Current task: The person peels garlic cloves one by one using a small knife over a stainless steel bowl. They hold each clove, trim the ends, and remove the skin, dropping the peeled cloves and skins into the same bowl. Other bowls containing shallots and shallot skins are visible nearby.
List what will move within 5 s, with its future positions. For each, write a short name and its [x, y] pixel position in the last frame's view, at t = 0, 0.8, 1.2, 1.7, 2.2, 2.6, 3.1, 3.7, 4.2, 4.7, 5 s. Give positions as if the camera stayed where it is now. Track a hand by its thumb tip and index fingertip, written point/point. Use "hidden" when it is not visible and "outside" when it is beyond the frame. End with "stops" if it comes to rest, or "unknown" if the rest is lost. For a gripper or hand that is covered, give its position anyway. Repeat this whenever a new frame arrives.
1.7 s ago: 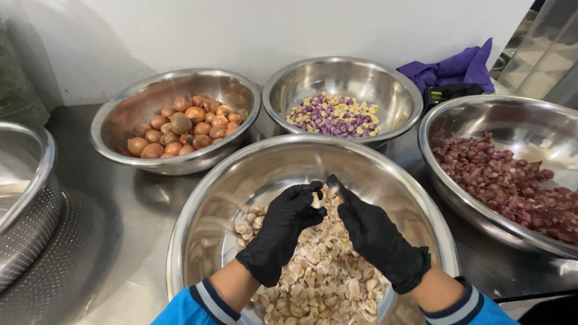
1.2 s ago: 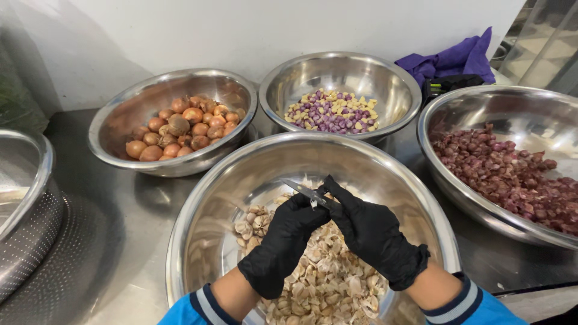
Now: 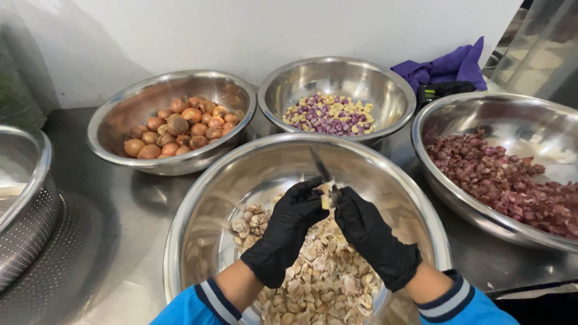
small steel knife: [328, 179] [329, 177] [317, 190] [314, 193] [318, 177] [319, 191] [313, 181] [323, 174] [314, 185] [329, 172] [356, 159]
garlic clove: [325, 200] [313, 192] [316, 192] [311, 195] [314, 192] [316, 194] [313, 191] [311, 186] [310, 194] [282, 171] [332, 80]
left hand: [317, 200]/[320, 187] [310, 195]/[318, 175] [317, 203]/[316, 177] [312, 206]/[313, 181] [312, 195]/[316, 176] [315, 203]/[315, 183] [313, 201]/[313, 181] [309, 197]/[312, 178] [310, 200]/[312, 186] [286, 176]/[288, 159] [302, 137]/[306, 107]
right hand: [338, 207]/[335, 195] [345, 202]/[340, 180] [330, 214]/[321, 185] [330, 216]/[319, 189] [335, 212]/[327, 190] [333, 219]/[322, 190] [330, 212]/[324, 189] [338, 202]/[327, 188] [329, 210]/[321, 187] [343, 184]/[346, 164] [363, 171]/[364, 159]

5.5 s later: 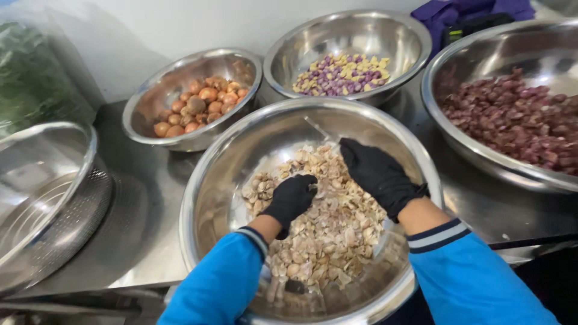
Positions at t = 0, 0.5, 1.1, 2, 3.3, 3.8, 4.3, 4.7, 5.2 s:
small steel knife: [332, 142] [351, 153] [352, 150] [323, 138] [325, 158] [332, 139] [317, 160] [322, 159] [329, 157]
plump garlic clove: hidden hidden hidden [312, 161] [331, 168] [320, 149] [317, 160] [324, 165] [325, 161]
left hand: [318, 187]/[315, 179] [320, 177]/[325, 172] [346, 176]/[345, 170] [321, 168]/[326, 156] [338, 175]/[346, 174] [318, 158]/[329, 145] [310, 159]/[326, 148] [323, 169]/[330, 159] [336, 172]/[337, 163]
right hand: [346, 150]/[346, 143] [355, 170]/[358, 161] [357, 162]/[360, 159] [336, 161]/[330, 131] [340, 169]/[337, 154] [347, 157]/[342, 138] [333, 173]/[329, 150] [335, 172]/[329, 145] [338, 169]/[339, 158]

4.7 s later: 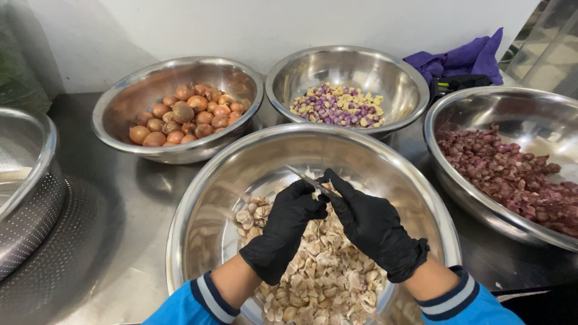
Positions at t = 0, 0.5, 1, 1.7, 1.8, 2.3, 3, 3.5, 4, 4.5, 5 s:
small steel knife: [322, 189] [327, 187] [343, 163] [320, 181] [320, 181] [317, 183] [335, 162] [328, 175] [320, 184] [325, 171] [320, 181]
plump garlic clove: [319, 193] [320, 189] [332, 188] [319, 177] [321, 178] [316, 182] [317, 178] [312, 179] [317, 180] stops
left hand: [318, 197]/[324, 187] [331, 202]/[332, 193] [332, 198]/[337, 186] [312, 183]/[320, 166] [316, 185]/[323, 166] [317, 192]/[314, 175] [314, 182]/[319, 164] [312, 188]/[316, 171] [313, 188]/[314, 166] [316, 191]/[315, 169] [318, 192]/[316, 174]
right hand: [335, 203]/[330, 175] [336, 200]/[337, 188] [353, 181]/[343, 193] [335, 201]/[332, 166] [335, 202]/[331, 167] [332, 204]/[324, 173] [347, 190]/[339, 176] [341, 194]/[336, 160] [333, 202]/[326, 173] [337, 196]/[327, 178] [335, 205]/[326, 180]

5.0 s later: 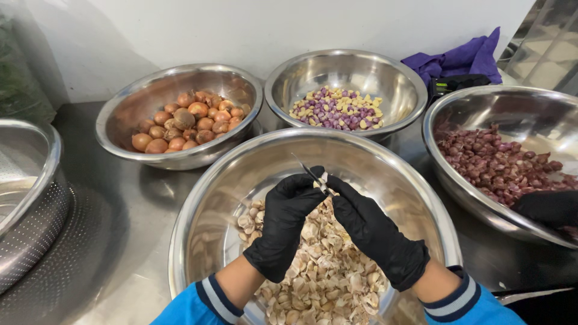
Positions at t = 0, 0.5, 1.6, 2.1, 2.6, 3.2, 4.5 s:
small steel knife: [321, 183] [327, 177] [315, 187] [324, 177] [310, 177] [333, 165] [334, 168]
plump garlic clove: [320, 183] [319, 182] [317, 189] [320, 183] [313, 183] [330, 187] [332, 185]
left hand: [319, 195]/[317, 177] [317, 189]/[318, 170] [319, 196]/[317, 176] [319, 190]/[322, 174] [319, 194]/[319, 179] [325, 192]/[327, 176] [328, 192]/[328, 172]
right hand: [336, 207]/[327, 183] [339, 201]/[331, 179] [330, 208]/[327, 184] [334, 198]/[330, 185] [328, 200]/[323, 174] [341, 190]/[333, 181] [344, 194]/[339, 184]

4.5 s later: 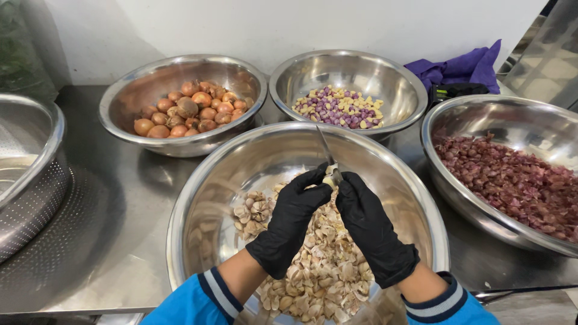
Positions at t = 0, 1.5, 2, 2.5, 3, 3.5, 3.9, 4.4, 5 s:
small steel knife: [332, 165] [321, 176] [333, 169] [319, 179] [330, 169] [318, 183] [316, 182] [321, 180] [337, 168]
plump garlic clove: [329, 181] [319, 179] [308, 168] [314, 182] [311, 174] [314, 181] [314, 182] [314, 180] [306, 174]
left hand: [325, 188]/[326, 169] [318, 189]/[315, 175] [304, 175]/[306, 162] [312, 187]/[307, 174] [310, 179]/[314, 157] [307, 183]/[310, 167] [311, 190]/[306, 175] [312, 189]/[309, 173] [302, 176]/[310, 160]
right hand: [340, 191]/[336, 181] [332, 196]/[327, 166] [349, 186]/[348, 163] [331, 200]/[325, 168] [341, 188]/[336, 173] [329, 198]/[326, 162] [328, 200]/[322, 164] [332, 197]/[324, 170] [343, 192]/[345, 171]

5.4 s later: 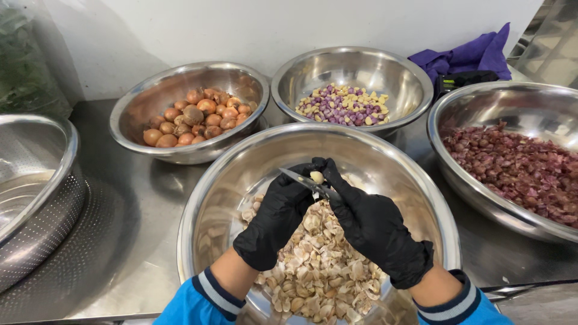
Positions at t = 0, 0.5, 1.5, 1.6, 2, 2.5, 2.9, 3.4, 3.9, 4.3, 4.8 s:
small steel knife: [318, 188] [317, 187] [315, 187] [316, 186] [319, 178] [334, 163] [327, 188] [341, 161] [407, 203] [410, 210] [378, 177]
left hand: [310, 180]/[317, 166] [310, 182]/[315, 170] [307, 181]/[314, 160] [309, 184]/[315, 161] [310, 188]/[310, 175] [307, 176]/[315, 162] [320, 188]/[325, 166] [307, 178]/[314, 160] [300, 101]/[303, 75] [267, 213]/[274, 196] [312, 183]/[309, 155]
right hand: [333, 204]/[329, 167] [332, 205]/[325, 172] [331, 204]/[325, 169] [332, 203]/[326, 170] [334, 202]/[326, 171] [344, 187]/[333, 171] [336, 204]/[330, 174] [352, 188]/[340, 180] [396, 217]/[387, 194] [398, 225]/[393, 201] [373, 202]/[363, 189]

